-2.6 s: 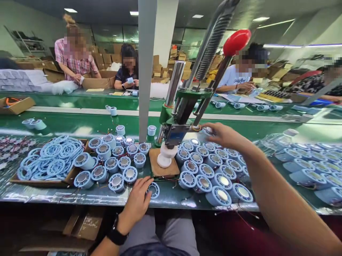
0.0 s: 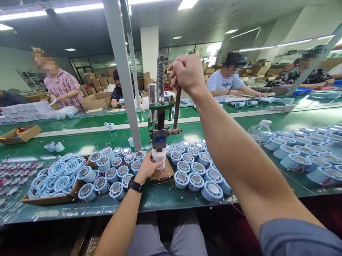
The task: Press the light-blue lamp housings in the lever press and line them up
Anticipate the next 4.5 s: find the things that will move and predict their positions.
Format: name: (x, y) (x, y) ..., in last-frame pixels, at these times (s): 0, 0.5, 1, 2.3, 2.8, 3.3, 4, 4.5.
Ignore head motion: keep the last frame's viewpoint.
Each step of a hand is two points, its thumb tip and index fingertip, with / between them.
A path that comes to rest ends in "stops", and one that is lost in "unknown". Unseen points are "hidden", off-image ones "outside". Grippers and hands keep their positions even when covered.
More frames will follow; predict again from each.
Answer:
press lever with red knob: (181, 70) (204, 195) (180, 70) stops
light-blue lamp housing: (159, 164) (157, 166) (152, 167) hidden (253, 172) stops
light-blue slotted ring: (159, 160) (156, 161) (152, 163) hidden (255, 169) stops
light-blue lamp housing: hidden hidden hidden hidden hidden (186, 127) (167, 195) (157, 192)
light-blue slotted ring: hidden hidden hidden (152, 195) (153, 194) (152, 195) (148, 194) (156, 189)
left hand: (163, 162)/(160, 152) (163, 167)/(155, 150) (107, 178)/(108, 167) (148, 192)/(152, 189) (154, 201)/(154, 190) (154, 200)/(153, 187) (149, 201)/(147, 184) (156, 196)/(150, 174)
right hand: (176, 59)/(167, 72) (202, 203)/(194, 197) (169, 125)/(180, 105) unknown

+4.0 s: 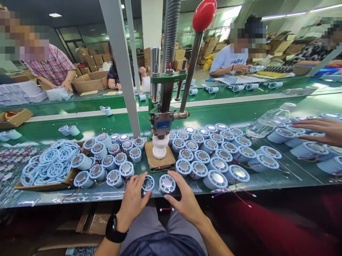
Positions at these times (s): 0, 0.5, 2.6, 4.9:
light-blue lamp housing: (167, 185) (156, 182) (160, 152) hidden
light-blue slotted ring: (148, 183) (156, 178) (160, 149) hidden
left hand: (148, 190)/(146, 173) (156, 186)/(150, 164) (161, 165)/(157, 148) (139, 184)/(148, 174)
right hand: (169, 193)/(165, 174) (157, 186)/(160, 167) (181, 98)/(180, 79) (190, 115)/(189, 110)

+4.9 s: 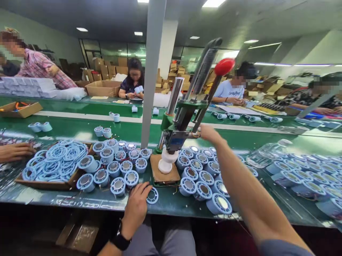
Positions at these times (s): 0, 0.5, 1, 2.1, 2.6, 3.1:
press lever with red knob: (224, 67) (224, 67) (224, 67) (225, 67) (228, 217) hidden
light-blue lamp housing: hidden (174, 205) (160, 198) (168, 167) (167, 169) (166, 171)
light-blue slotted ring: (151, 196) (151, 195) (160, 195) (168, 163) (168, 165) (167, 167)
left hand: (142, 197)/(152, 188) (151, 203)/(152, 184) (158, 203)/(161, 181) (174, 166)/(171, 155) unknown
right hand: (200, 136)/(198, 131) (183, 221)/(166, 212) (161, 206)/(162, 181) (231, 51)/(208, 72) (236, 225)/(239, 219) unknown

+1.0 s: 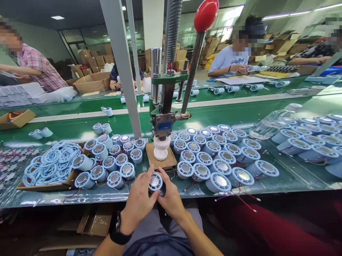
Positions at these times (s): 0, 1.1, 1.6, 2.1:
press lever with red knob: (206, 15) (202, 19) (202, 203) hidden
light-blue lamp housing: (156, 184) (161, 153) (160, 156) (160, 158)
light-blue slotted ring: (155, 181) (161, 150) (161, 152) (160, 154)
left hand: (154, 189)/(154, 168) (166, 152)/(163, 141) unknown
right hand: (158, 191)/(157, 168) outside/(186, 32) (222, 205)/(219, 203) unknown

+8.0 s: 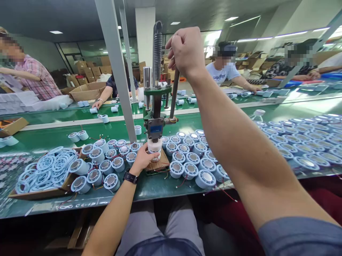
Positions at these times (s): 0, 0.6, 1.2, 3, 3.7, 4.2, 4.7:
press lever with red knob: (180, 48) (217, 167) (178, 52) (178, 52) (178, 52) hidden hidden
light-blue lamp housing: (154, 154) (154, 154) (149, 161) (242, 163) stops
light-blue slotted ring: (154, 151) (152, 154) (150, 157) (244, 161) stops
light-blue lamp housing: hidden hidden hidden hidden hidden (188, 170) (160, 188)
left hand: (160, 153)/(157, 145) (158, 158)/(151, 143) (117, 192)/(116, 177) (139, 185)/(141, 183) (146, 194)/(145, 182) (147, 197)/(145, 179) (146, 192)/(142, 176)
right hand: (173, 40)/(164, 54) (201, 169)/(192, 168) (153, 148)/(168, 130) (252, 145)/(248, 148) unknown

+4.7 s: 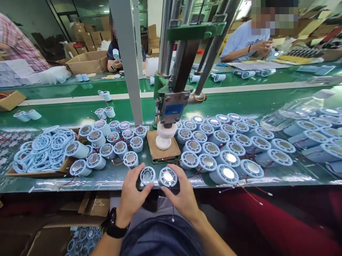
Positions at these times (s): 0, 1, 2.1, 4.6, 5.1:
light-blue lamp housing: (168, 179) (158, 179) (162, 138) hidden hidden
light-blue slotted ring: (148, 175) (157, 175) (162, 134) hidden hidden
light-blue slotted ring: hidden hidden hidden (53, 150) (46, 149)
left hand: (151, 182)/(147, 165) (161, 178)/(150, 162) (170, 136)/(158, 130) (64, 145)/(59, 152) (49, 146)/(54, 150)
right hand: (166, 184)/(168, 166) (157, 179)/(163, 162) unknown

